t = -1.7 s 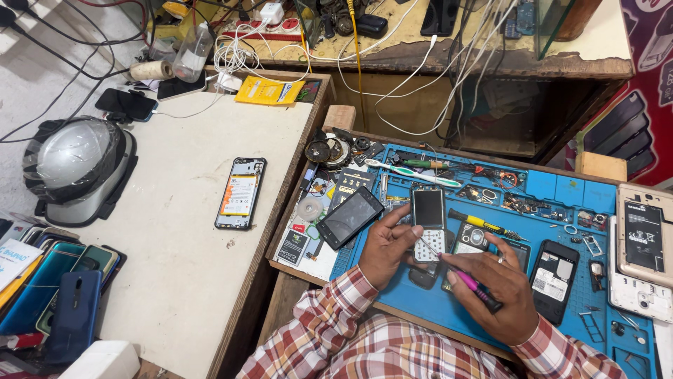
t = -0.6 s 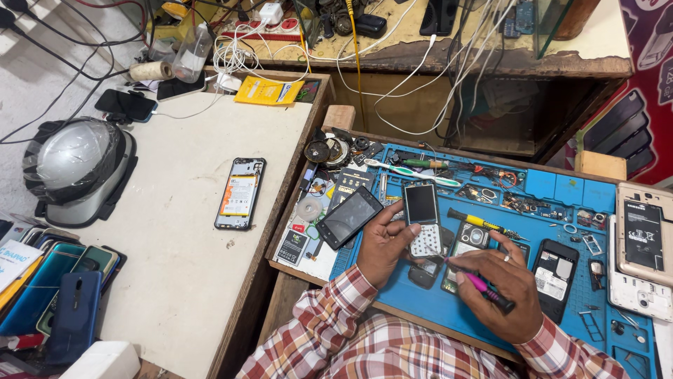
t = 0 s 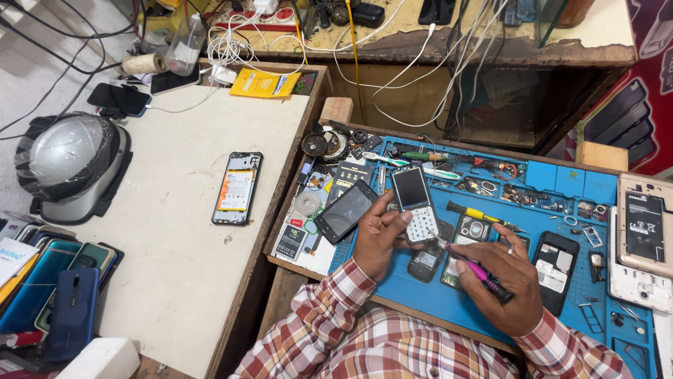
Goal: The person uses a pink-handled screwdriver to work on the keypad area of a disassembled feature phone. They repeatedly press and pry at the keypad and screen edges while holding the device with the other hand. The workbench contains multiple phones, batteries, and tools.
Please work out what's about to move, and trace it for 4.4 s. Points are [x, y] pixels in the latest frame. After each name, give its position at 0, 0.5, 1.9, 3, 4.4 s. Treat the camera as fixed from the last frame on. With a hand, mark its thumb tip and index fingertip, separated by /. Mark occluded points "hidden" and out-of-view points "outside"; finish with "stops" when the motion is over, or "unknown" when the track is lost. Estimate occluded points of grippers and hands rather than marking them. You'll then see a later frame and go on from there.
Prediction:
left hand: [407, 215]/[399, 187] [404, 213]/[400, 189] [410, 218]/[413, 193] [418, 225]/[423, 199] [416, 224]/[422, 199]

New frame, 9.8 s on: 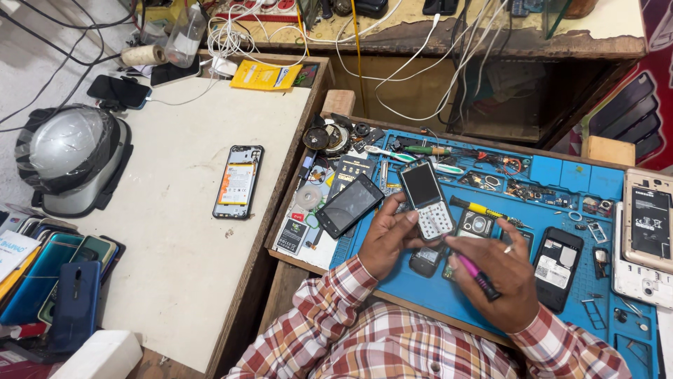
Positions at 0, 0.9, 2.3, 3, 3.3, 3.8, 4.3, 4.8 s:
right hand: [453, 263]/[449, 242] [455, 267]/[452, 246] [466, 255]/[463, 238] [456, 268]/[453, 245] [451, 271]/[447, 250] stops

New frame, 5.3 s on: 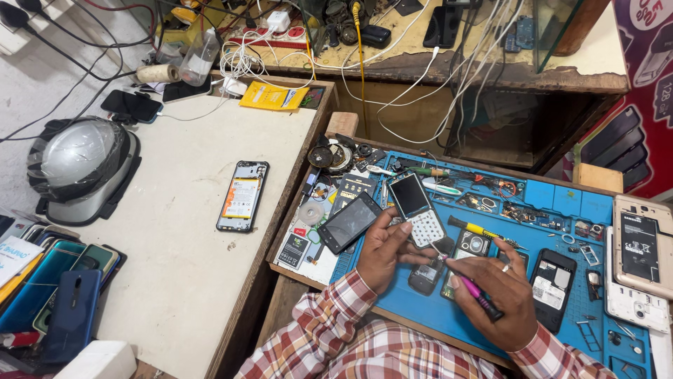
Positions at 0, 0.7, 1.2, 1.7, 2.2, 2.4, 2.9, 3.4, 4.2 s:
left hand: [406, 223]/[413, 211] [406, 224]/[412, 211] [425, 245]/[422, 219] [422, 240]/[418, 214] [423, 240]/[421, 215] [422, 240]/[420, 214] [420, 238]/[419, 210] stops
right hand: [454, 284]/[451, 265] [466, 275]/[463, 255] [461, 276]/[458, 255] [453, 285]/[448, 265] [457, 282]/[453, 260] [454, 284]/[449, 266] [459, 279]/[454, 261] [465, 272]/[462, 254] [481, 269]/[473, 251]

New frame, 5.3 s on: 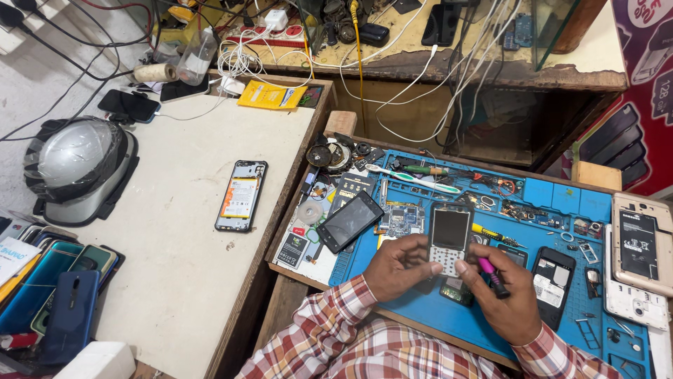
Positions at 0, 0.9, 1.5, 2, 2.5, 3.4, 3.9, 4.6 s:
left hand: [436, 269]/[443, 249] [435, 264]/[440, 239] [435, 261]/[439, 250] [436, 263]/[437, 254] [433, 259]/[437, 232] [434, 267]/[439, 244] [433, 265]/[436, 245] [433, 268]/[440, 238]

